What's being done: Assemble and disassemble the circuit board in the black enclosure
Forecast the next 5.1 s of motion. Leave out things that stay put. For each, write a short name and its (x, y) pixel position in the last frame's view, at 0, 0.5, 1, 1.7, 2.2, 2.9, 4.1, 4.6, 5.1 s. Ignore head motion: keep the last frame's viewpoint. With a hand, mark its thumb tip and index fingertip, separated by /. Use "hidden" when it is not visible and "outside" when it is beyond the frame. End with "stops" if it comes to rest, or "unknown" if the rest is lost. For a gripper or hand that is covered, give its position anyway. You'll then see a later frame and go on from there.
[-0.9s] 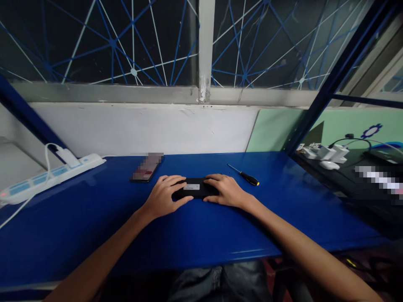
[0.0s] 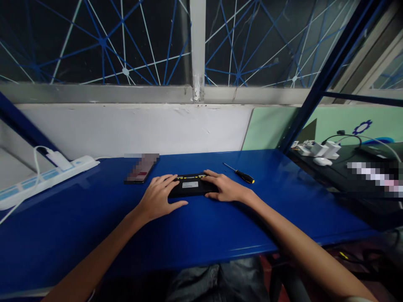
green circuit board on black base plate: (193, 186) (192, 187) (192, 187) (192, 191) (190, 192) (188, 184) (190, 189) (193, 191) (197, 205)
left hand: (186, 202)/(180, 184) (186, 201)/(182, 181) (186, 198)/(183, 181) (188, 204)/(180, 187) (183, 204)/(180, 189) (171, 188)/(170, 181) (170, 179)/(172, 178) (170, 182)/(173, 182) (176, 194)/(179, 197)
right hand: (207, 197)/(200, 179) (203, 200)/(201, 176) (203, 198)/(203, 177) (206, 206)/(205, 184) (205, 200)/(204, 188) (206, 188)/(208, 180) (205, 179)/(207, 182) (208, 177)/(210, 180) (210, 193)/(212, 189)

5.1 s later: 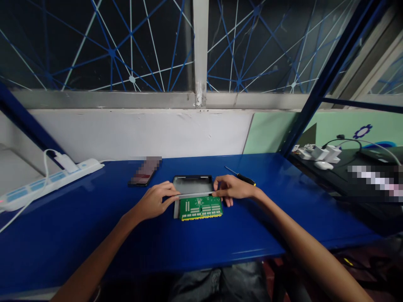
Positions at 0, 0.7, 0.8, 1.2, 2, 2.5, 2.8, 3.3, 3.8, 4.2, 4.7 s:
green circuit board on black base plate: (200, 207) (197, 199) (197, 199) (197, 198) (194, 199) (197, 197) stops
black and yellow screwdriver: (244, 179) (244, 179) (244, 178) (243, 177) (224, 154) (215, 166) (216, 165) (213, 166) stops
left hand: (179, 197)/(181, 199) (176, 191)/(179, 190) (176, 192)/(179, 188) (196, 216)/(198, 190) (210, 177)/(212, 169) (212, 208)/(212, 187) (211, 208)/(211, 187) (210, 185)/(214, 184) stops
right hand: (212, 196)/(214, 192) (211, 183)/(212, 180) (220, 172)/(224, 174) (239, 183)/(245, 179) (218, 150)/(224, 155) (209, 163)/(218, 166) (209, 163)/(217, 166) (206, 169)/(215, 169) (204, 171)/(209, 169) stops

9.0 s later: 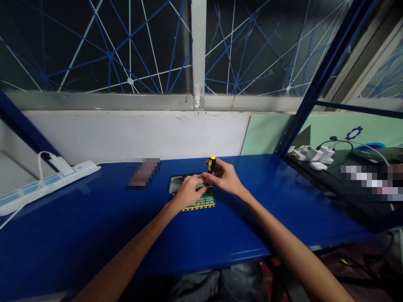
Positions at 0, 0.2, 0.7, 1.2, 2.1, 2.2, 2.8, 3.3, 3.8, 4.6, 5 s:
black and yellow screwdriver: (212, 169) (211, 168) (211, 167) (210, 168) (211, 168) (211, 168) (211, 168) (212, 165) (215, 162) (237, 149) (203, 170)
left hand: (208, 186)/(210, 186) (208, 186)/(212, 187) (208, 186)/(212, 186) (208, 186)/(212, 185) (208, 186)/(211, 187) (209, 186)/(211, 186) (209, 185)/(212, 185) (206, 185)/(214, 185) (206, 188)/(211, 188) (216, 180)/(220, 178) (195, 196)/(198, 194)
right hand: (204, 174)/(205, 166) (205, 174)/(206, 167) (206, 174)/(205, 169) (205, 174)/(206, 170) (204, 173)/(206, 168) (204, 173)/(206, 169) (205, 172)/(206, 169) (207, 170)/(208, 168) (209, 167)/(210, 165) (230, 151)/(232, 154) (196, 177)/(203, 179)

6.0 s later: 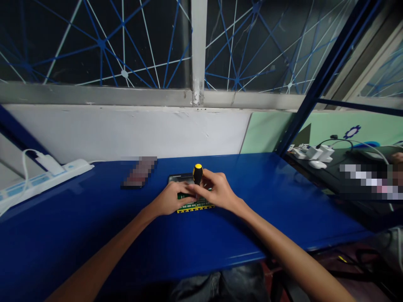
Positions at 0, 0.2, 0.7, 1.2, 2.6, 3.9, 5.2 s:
right hand: (191, 187)/(200, 188) (192, 188)/(199, 188) (187, 183)/(199, 184) (190, 187)/(191, 178) stops

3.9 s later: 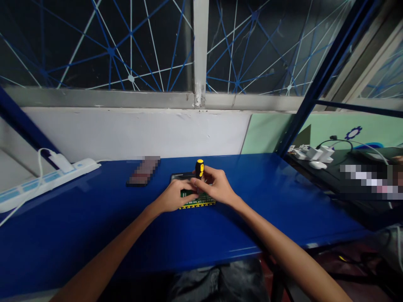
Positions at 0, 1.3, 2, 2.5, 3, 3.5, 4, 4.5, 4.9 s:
black and yellow screwdriver: (199, 173) (199, 173) (199, 171) (199, 171) (199, 172) (198, 173) (200, 170) (207, 163) (237, 144)
left hand: (198, 196)/(200, 197) (199, 197)/(198, 198) (199, 195)/(199, 195) (199, 195)/(200, 194) (199, 195)/(200, 196) (199, 195)/(199, 197) (200, 197)/(200, 194) (198, 192)/(200, 192) (215, 185)/(220, 184)
right hand: (193, 181)/(194, 177) (193, 182)/(194, 177) (192, 182)/(197, 182) (193, 180)/(195, 178) (193, 180)/(196, 179) (191, 183)/(193, 180) (194, 178)/(198, 179) (201, 168)/(203, 168) (230, 146)/(230, 148)

